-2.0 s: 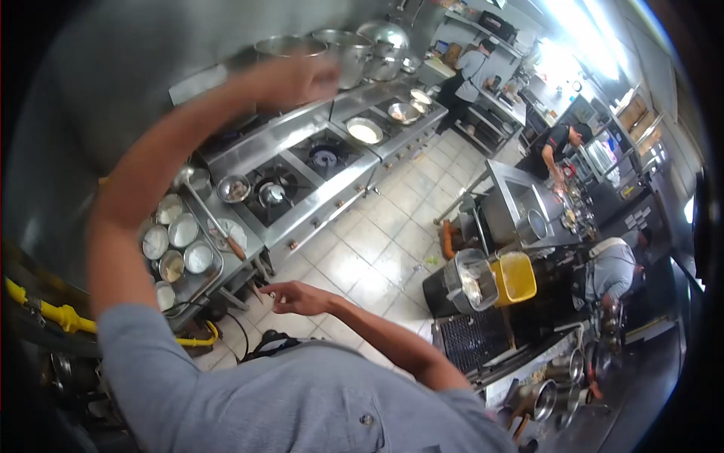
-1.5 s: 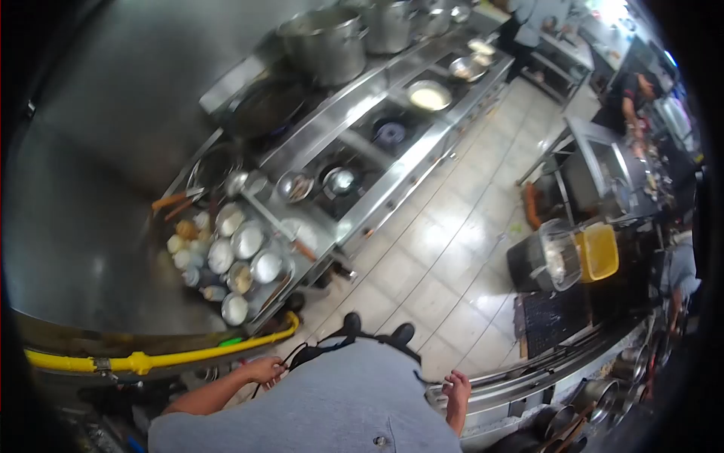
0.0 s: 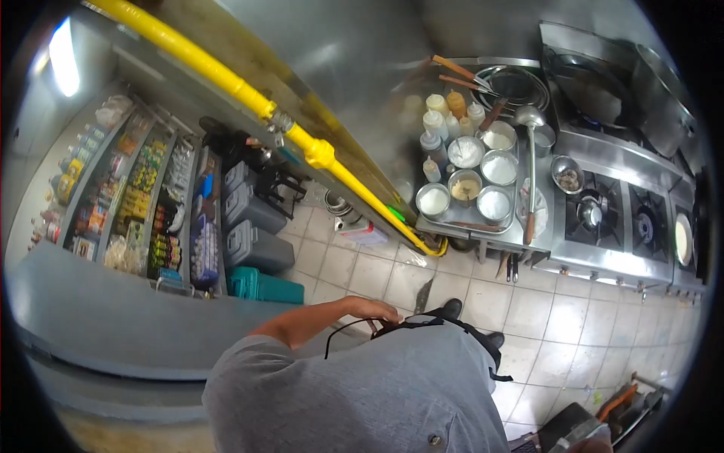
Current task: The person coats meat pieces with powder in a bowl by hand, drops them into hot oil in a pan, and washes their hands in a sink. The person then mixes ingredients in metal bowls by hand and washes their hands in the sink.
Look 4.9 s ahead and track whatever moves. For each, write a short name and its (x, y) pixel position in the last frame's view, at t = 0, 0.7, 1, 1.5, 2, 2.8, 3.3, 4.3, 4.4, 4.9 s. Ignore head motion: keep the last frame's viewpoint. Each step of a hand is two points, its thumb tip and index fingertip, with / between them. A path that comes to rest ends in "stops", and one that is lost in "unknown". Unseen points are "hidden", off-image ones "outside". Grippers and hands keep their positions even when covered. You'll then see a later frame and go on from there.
left hand: (399, 320)/(399, 322) (514, 218)/(541, 180) unknown

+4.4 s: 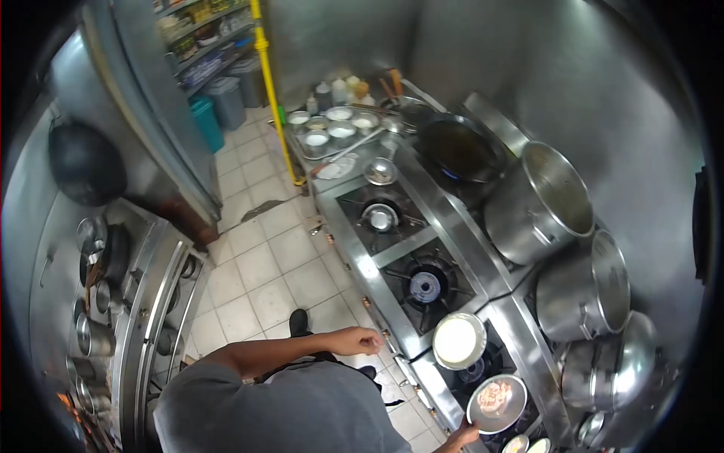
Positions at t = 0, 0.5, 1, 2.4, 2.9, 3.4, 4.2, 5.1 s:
steel mixing bowl: (497, 404) (244, 267) (191, 257) (225, 173) (218, 160) (217, 156) (206, 153) (174, 192)
pile of raw meat strips: (493, 396) (247, 276) (199, 265) (223, 174) (225, 162) (221, 159) (210, 159) (214, 160)
left hand: (378, 352)/(382, 346) (233, 276)/(236, 255) (191, 269)/(183, 274) (214, 193)/(216, 184) (211, 179)/(210, 179) (213, 173)/(207, 177) (205, 167)/(201, 169) (176, 207)/(180, 208)
right hand: (478, 419)/(474, 415) (274, 276)/(286, 254) (200, 266)/(191, 262) (223, 170)/(223, 169) (344, 146)/(349, 138) (347, 148)/(350, 148) (227, 143)/(227, 141) (181, 201)/(179, 198)

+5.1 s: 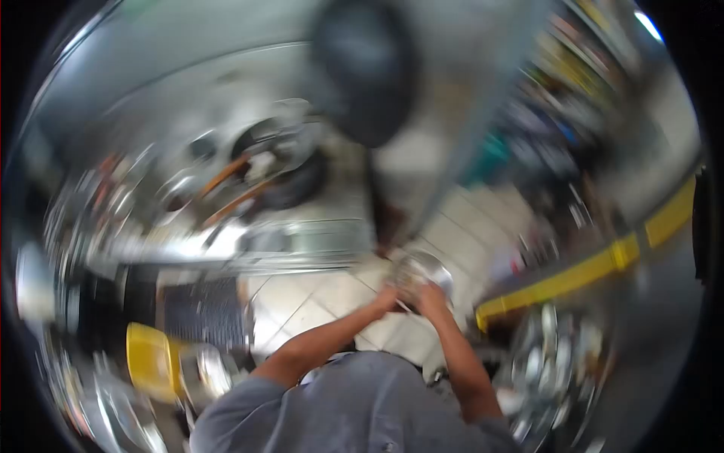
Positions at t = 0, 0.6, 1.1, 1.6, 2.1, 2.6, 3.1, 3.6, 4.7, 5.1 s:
steel mixing bowl: (420, 282) (476, 299) (444, 303) (473, 300) (497, 309) (460, 377) outside outside (493, 414) (501, 380)
pile of raw meat strips: (478, 301) (478, 302) (447, 303) (476, 299) (490, 307) (459, 371) outside outside (495, 405) (503, 370)
left hand: (402, 293)/(403, 293) (458, 316)/(460, 309) (433, 325)/(432, 321) (457, 318)/(453, 305) (479, 313)/(482, 302) (446, 362)/(450, 364) outside outside (487, 394)/(498, 393) (489, 365)/(495, 367)
right hand: (413, 295)/(415, 286) (547, 341)/(547, 335) (538, 346)/(541, 347) (551, 369)/(555, 368) (482, 316)/(496, 304) (451, 373)/(464, 370) outside outside (486, 402)/(494, 414) (504, 376)/(514, 372)

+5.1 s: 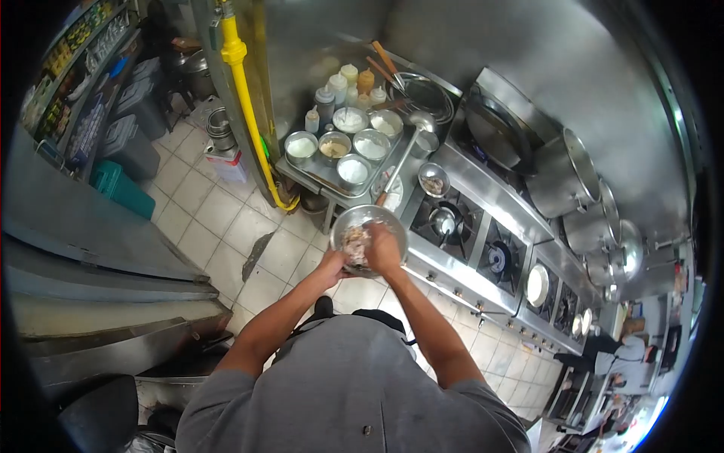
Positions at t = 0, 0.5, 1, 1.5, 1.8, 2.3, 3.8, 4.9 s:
steel mixing bowl: (369, 240) (270, 266) (269, 291) (326, 220) (345, 231) (366, 259) (370, 257) (436, 207)
pile of raw meat strips: (358, 243) (272, 267) (275, 293) (320, 227) (328, 239) (349, 261) (359, 263) (429, 209)
left hand: (349, 263)/(351, 245) (270, 296)/(268, 290) (284, 316)/(279, 306) (318, 248)/(315, 240) (328, 260)/(328, 248) (344, 280)/(345, 264) (346, 279)/(350, 263) (415, 226)/(416, 217)
right hand: (366, 249)/(363, 231) (364, 148)/(361, 141) (363, 154)/(363, 150) (338, 195)/(331, 182) (337, 240)/(331, 225) (357, 264)/(356, 248) (373, 255)/(369, 243) (532, 141)/(529, 134)

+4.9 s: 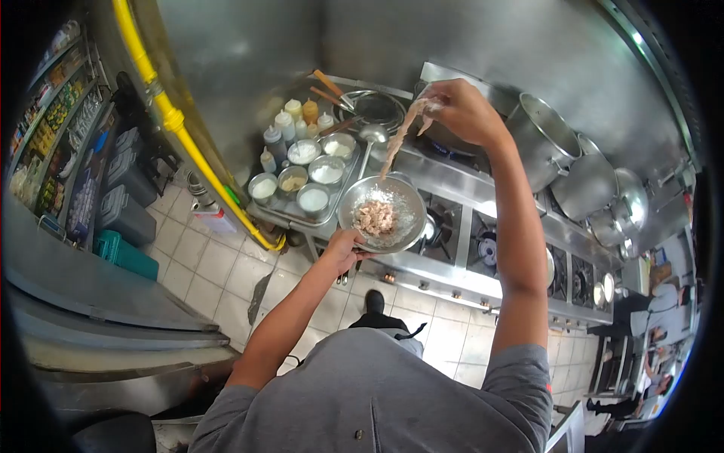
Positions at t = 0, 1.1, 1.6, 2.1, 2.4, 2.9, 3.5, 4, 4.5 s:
steel mixing bowl: (381, 214) (377, 186) (373, 177) (375, 176) (356, 205) (372, 189) (413, 150) (359, 191) (328, 222)
pile of raw meat strips: (374, 217) (376, 187) (373, 177) (369, 187) (353, 204) (377, 179) (405, 151) (350, 192) (324, 230)
small clump of coated meat strips: (404, 130) (449, 127) (461, 136) stops
small clump of coated meat strips: hidden hidden hidden hidden hidden hidden (452, 76) (437, 114) (440, 117)
left hand: (362, 238)/(366, 229) (366, 206)/(363, 201) (359, 195)/(360, 190) (359, 194)/(363, 193) (338, 221)/(343, 217) (354, 206)/(361, 200) (398, 166)/(400, 166) (354, 217)/(342, 207) (330, 253)/(328, 248)
right hand: (429, 110)/(428, 105) (459, 124)/(460, 123) (474, 127)/(474, 123) (377, 190)/(368, 180) (359, 194)/(357, 191) (377, 163)/(372, 150) (456, 84)/(452, 75) (442, 109)/(448, 106) (370, 155)/(355, 150)

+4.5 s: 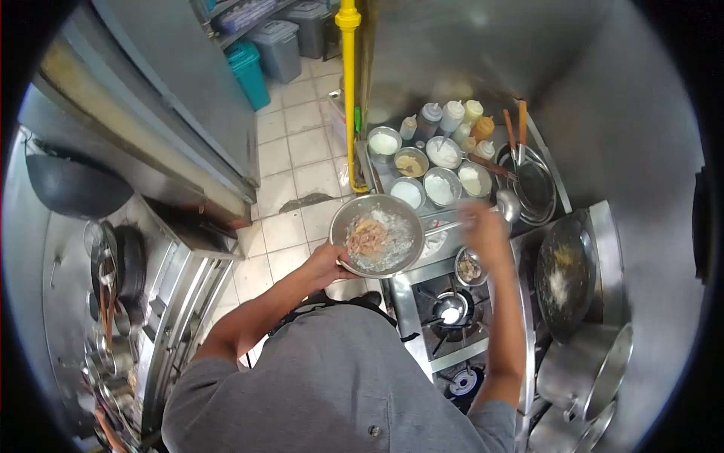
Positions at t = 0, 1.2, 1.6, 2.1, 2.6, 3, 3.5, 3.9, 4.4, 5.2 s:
steel mixing bowl: (377, 236) (330, 234) (349, 228) (371, 226) (450, 242) (456, 242) (450, 226) (433, 225) (459, 245) (472, 245)
pile of raw meat strips: (366, 237) (314, 238) (337, 221) (358, 227) (441, 243) (449, 240) (440, 223) (422, 221) (456, 238) (470, 245)
small clump of coated meat strips: hidden (337, 213) (355, 196) (382, 191) (573, 223) (561, 262) (558, 265) stops
small clump of coated meat strips: hidden hidden hidden hidden hidden hidden hidden hidden (503, 229) (566, 275)
left hand: (347, 259)/(354, 252) (298, 252)/(311, 232) (315, 243)/(329, 224) (336, 239)/(350, 214) (408, 249)/(422, 244) (417, 248)/(426, 232) (414, 235)/(424, 215) (400, 232)/(411, 218) (426, 246)/(438, 231) (437, 248)/(447, 236)
right hand: (469, 231)/(464, 212) (316, 225)/(331, 221) (341, 207)/(350, 195) (382, 194)/(389, 179) (593, 222)/(593, 217) (569, 258)/(572, 263) (547, 242)/(550, 229) (444, 230)/(449, 221) (521, 228)/(533, 212) (575, 271)/(578, 270)

